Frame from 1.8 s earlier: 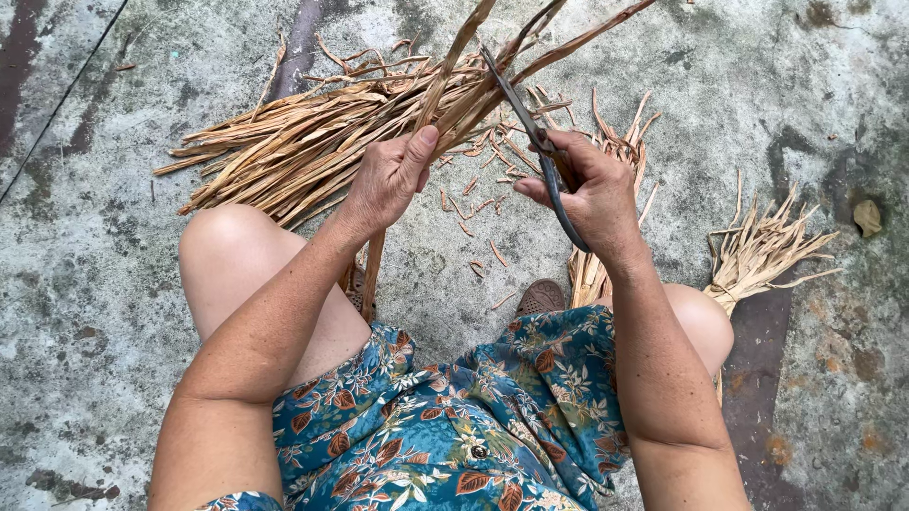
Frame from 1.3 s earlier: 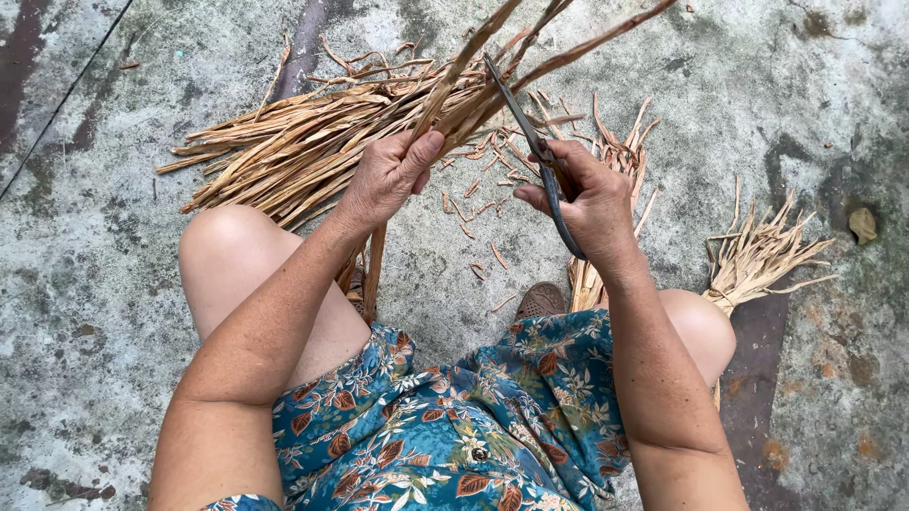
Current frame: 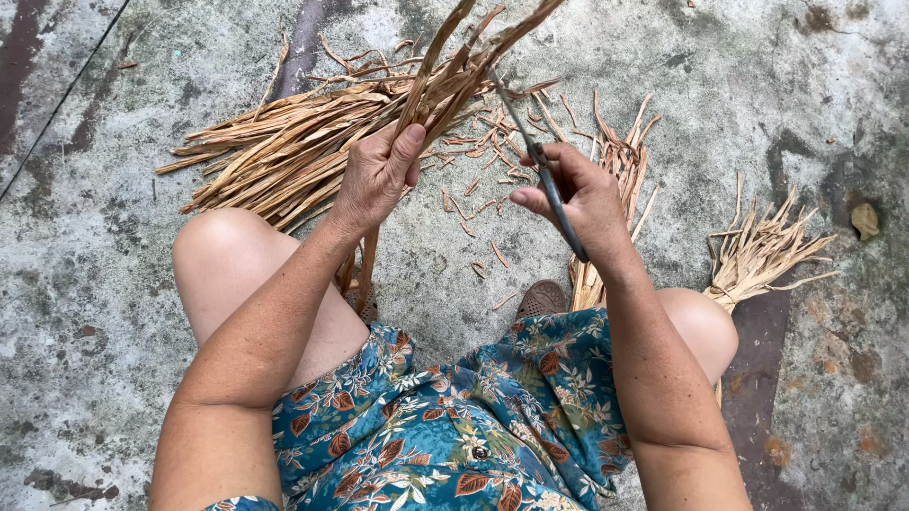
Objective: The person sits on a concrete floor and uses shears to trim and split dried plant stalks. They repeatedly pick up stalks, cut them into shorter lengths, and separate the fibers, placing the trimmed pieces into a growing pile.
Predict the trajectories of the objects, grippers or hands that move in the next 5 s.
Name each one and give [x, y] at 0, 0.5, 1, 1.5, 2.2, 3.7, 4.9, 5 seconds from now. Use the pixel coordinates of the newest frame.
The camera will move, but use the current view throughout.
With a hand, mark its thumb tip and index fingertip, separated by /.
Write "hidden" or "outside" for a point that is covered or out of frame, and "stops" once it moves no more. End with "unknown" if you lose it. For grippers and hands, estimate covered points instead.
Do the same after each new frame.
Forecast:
large metal shears: [537, 156] [607, 134] [619, 128] [612, 125] [543, 165] [542, 177] [522, 197] [520, 198]
bunch of dried stalks: [409, 131] [395, 129] [403, 132] [417, 152] [358, 114] [414, 155] [421, 149] [423, 152]
left hand: [419, 131]/[431, 147] [411, 132]/[420, 139] [413, 148]/[422, 141] [421, 171]/[423, 180] [358, 112]/[379, 138] [433, 181]/[440, 164] [442, 161]/[452, 152] [444, 166]/[455, 157]
right hand: [510, 198]/[528, 164] [570, 155]/[585, 128] [583, 156]/[592, 148] [580, 147]/[586, 136] [521, 194]/[525, 174] [521, 213]/[524, 189] [502, 226]/[510, 207] [499, 226]/[508, 205]

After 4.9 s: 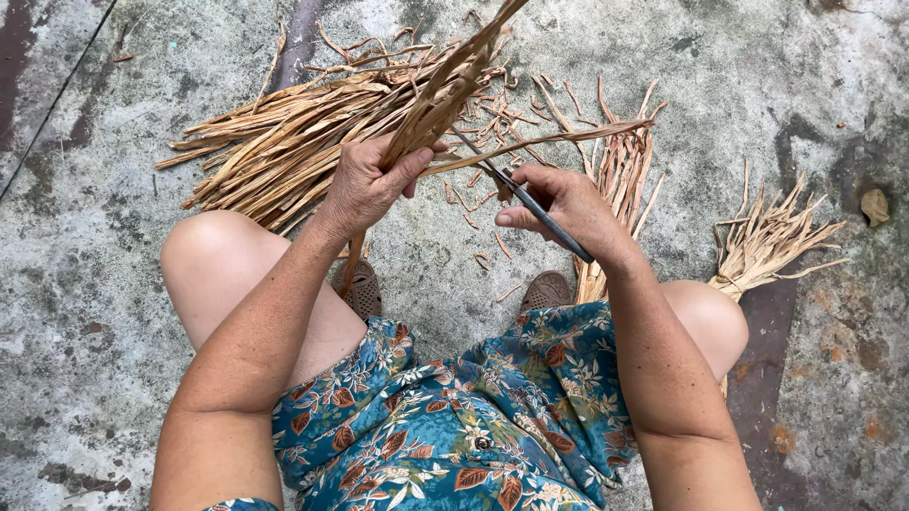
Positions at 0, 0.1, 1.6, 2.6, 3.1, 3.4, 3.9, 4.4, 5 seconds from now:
large metal shears: [517, 192] [515, 192] [680, 125] [785, 156] [873, 182] [874, 158] [839, 150] [744, 131] [729, 53]
bunch of dried stalks: [409, 142] [411, 145] [430, 164] [448, 168] [579, 151] [629, 186] [606, 189] stops
left hand: [431, 155]/[443, 145] [435, 160]/[446, 150] [431, 189]/[432, 185] [467, 183]/[457, 185] [598, 132]/[596, 149] [655, 193]/[645, 197] [560, 189]/[547, 165] [371, 121]/[345, 79] [360, 122]/[353, 112]
right hand: [496, 223]/[505, 202] [493, 222]/[503, 200] [641, 134]/[647, 128] [785, 151]/[756, 131] [871, 177]/[840, 172] [872, 164]/[838, 166] [851, 161]/[823, 161] [755, 115]/[745, 123] [711, 51]/[709, 64]

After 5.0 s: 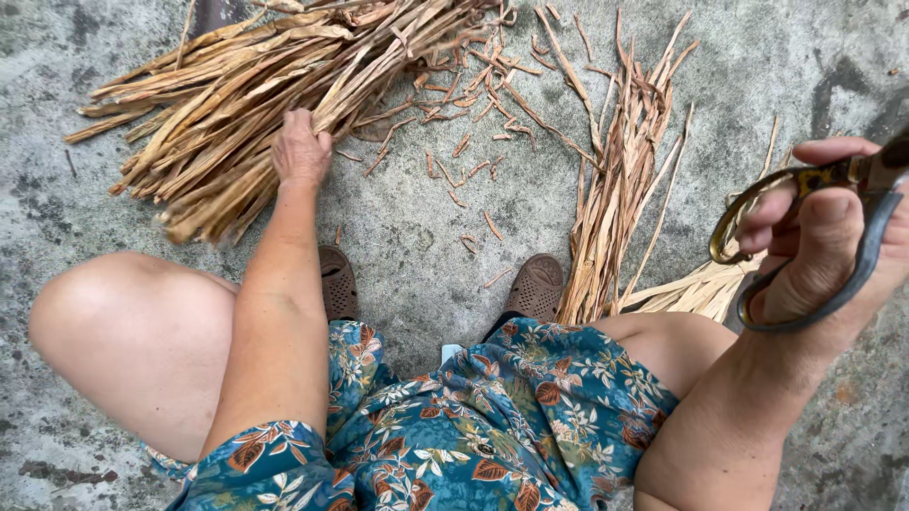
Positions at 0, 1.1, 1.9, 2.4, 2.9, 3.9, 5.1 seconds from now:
large metal shears: [845, 192] [885, 246] [842, 244] [583, 228] [459, 274] [524, 219] [614, 229]
bunch of dried stalks: [320, 116] [349, 164] [354, 180] [415, 198] [375, 183] [365, 205] [427, 215]
left hand: [323, 129]/[312, 117] [390, 162]/[366, 162] [402, 174]/[403, 185] [463, 177]/[488, 187] [348, 115]/[377, 124] [394, 206]/[420, 165] [450, 230]/[440, 205]
right hand: [822, 200]/[805, 180] [859, 237]/[829, 212] [811, 239]/[788, 214] [532, 261]/[570, 214] [435, 307]/[452, 280] [492, 280]/[525, 195] [555, 280]/[606, 210]

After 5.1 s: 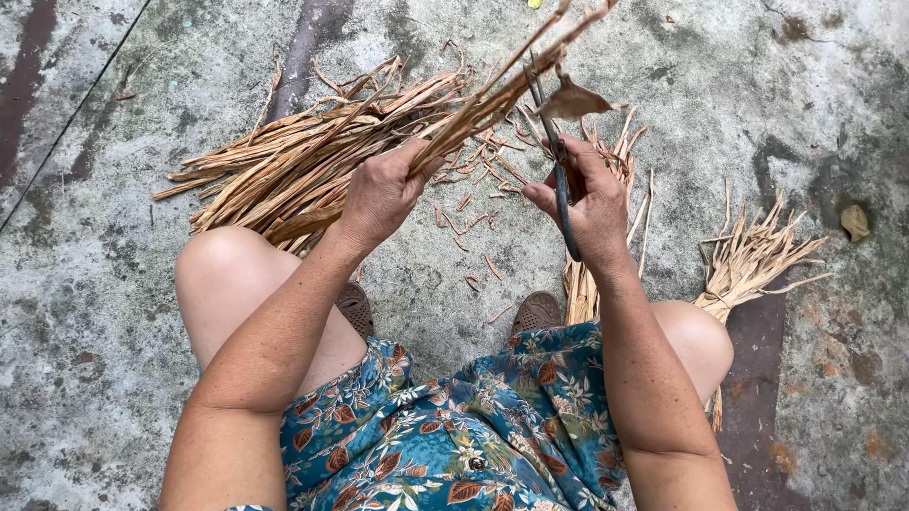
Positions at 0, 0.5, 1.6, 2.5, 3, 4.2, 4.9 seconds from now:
large metal shears: [555, 149] [585, 150] [580, 150] [561, 165] [559, 166] [558, 166] [615, 153]
bunch of dried stalks: [426, 153] [426, 144] [439, 151] [411, 147] [401, 148] [404, 154] [408, 160]
left hand: [443, 163]/[436, 152] [433, 157]/[425, 153] [436, 171]/[432, 167] [420, 164]/[421, 167] [416, 163]/[418, 150] [418, 173]/[420, 160] [414, 181]/[419, 169]
right hand: [519, 191]/[550, 142] [547, 176]/[565, 152] [544, 177]/[564, 156] [529, 195]/[549, 170] [527, 201]/[549, 170] [528, 200]/[550, 179] [581, 166]/[588, 151]

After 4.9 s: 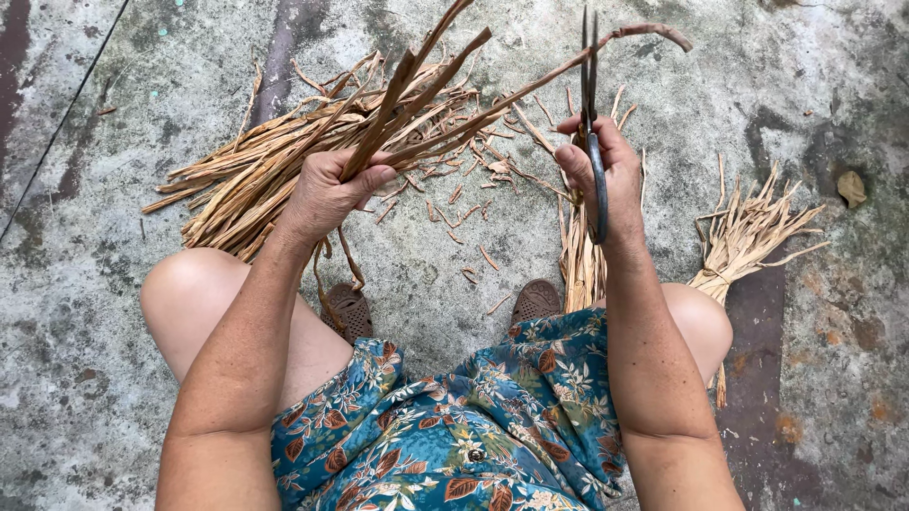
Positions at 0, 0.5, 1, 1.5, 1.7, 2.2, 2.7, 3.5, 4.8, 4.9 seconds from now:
large metal shears: [591, 131] [588, 135] [576, 137] [549, 144] [488, 169] [612, 140] [817, 134] [805, 144] [709, 75] [721, 87]
bunch of dried stalks: [369, 153] [375, 162] [372, 180] [339, 108] [380, 99] [587, 112] [574, 145] [590, 193] stops
bunch of dried stalks: hidden hidden hidden hidden hidden hidden hidden [448, 115] [388, 72] [396, 66]
left hand: [387, 174]/[393, 162] [388, 180]/[390, 166] [396, 191]/[397, 176] [373, 125]/[384, 147] [423, 110]/[441, 145] [562, 203]/[553, 115] [598, 164]/[595, 169] [540, 233]/[514, 216] [383, 175]/[374, 166] [396, 151]/[391, 150]
right hand: [556, 147]/[565, 130] [557, 161]/[567, 134] [550, 169]/[557, 153] [499, 183]/[522, 141] [451, 230]/[473, 163] [557, 138]/[581, 131] [774, 124]/[778, 115] [768, 143]/[763, 138] [676, 77]/[679, 76] [687, 83]/[690, 84]

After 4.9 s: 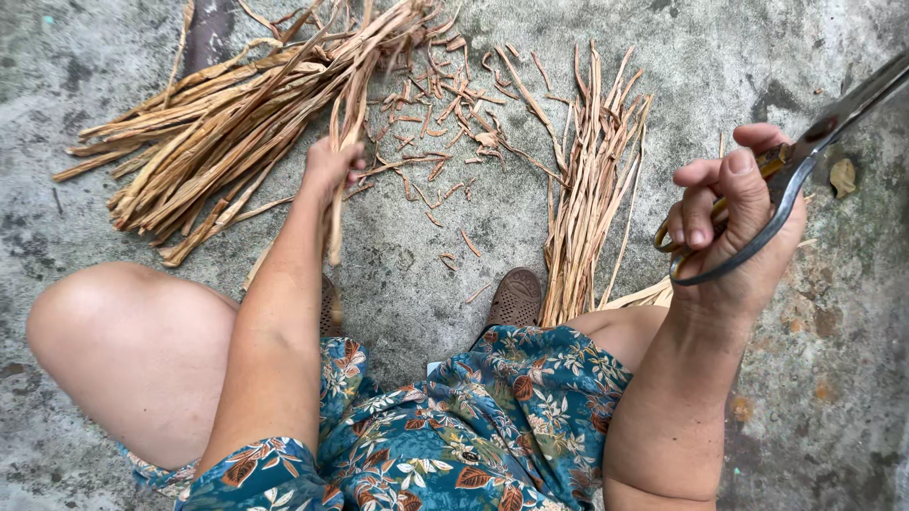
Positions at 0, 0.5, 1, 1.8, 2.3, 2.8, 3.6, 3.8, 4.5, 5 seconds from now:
large metal shears: [788, 163] [803, 189] [791, 176] [480, 189] [440, 244] [512, 184] [469, 169] [488, 173] [589, 166] [653, 150]
bunch of dried stalks: [349, 114] [448, 293] [397, 265] [385, 277] [259, 428] [257, 302] [277, 329] [267, 339] [369, 252] [363, 234]
left hand: [364, 141]/[358, 136] [421, 122]/[407, 102] [415, 176]/[409, 171] [439, 130]/[468, 118] [311, 65]/[338, 42] [260, 57]/[290, 71] [249, 38]/[253, 46] [224, 36]/[233, 51] [403, 97]/[400, 80] [377, 90]/[396, 98]
right hand: [745, 153]/[745, 145] [760, 170]/[763, 155] [740, 167]/[746, 149] [449, 227]/[463, 198] [417, 272]/[431, 253] [467, 204]/[483, 190] [434, 199]/[452, 187] [454, 214]/[470, 192] [542, 181]/[554, 160] [612, 150]/[624, 135]

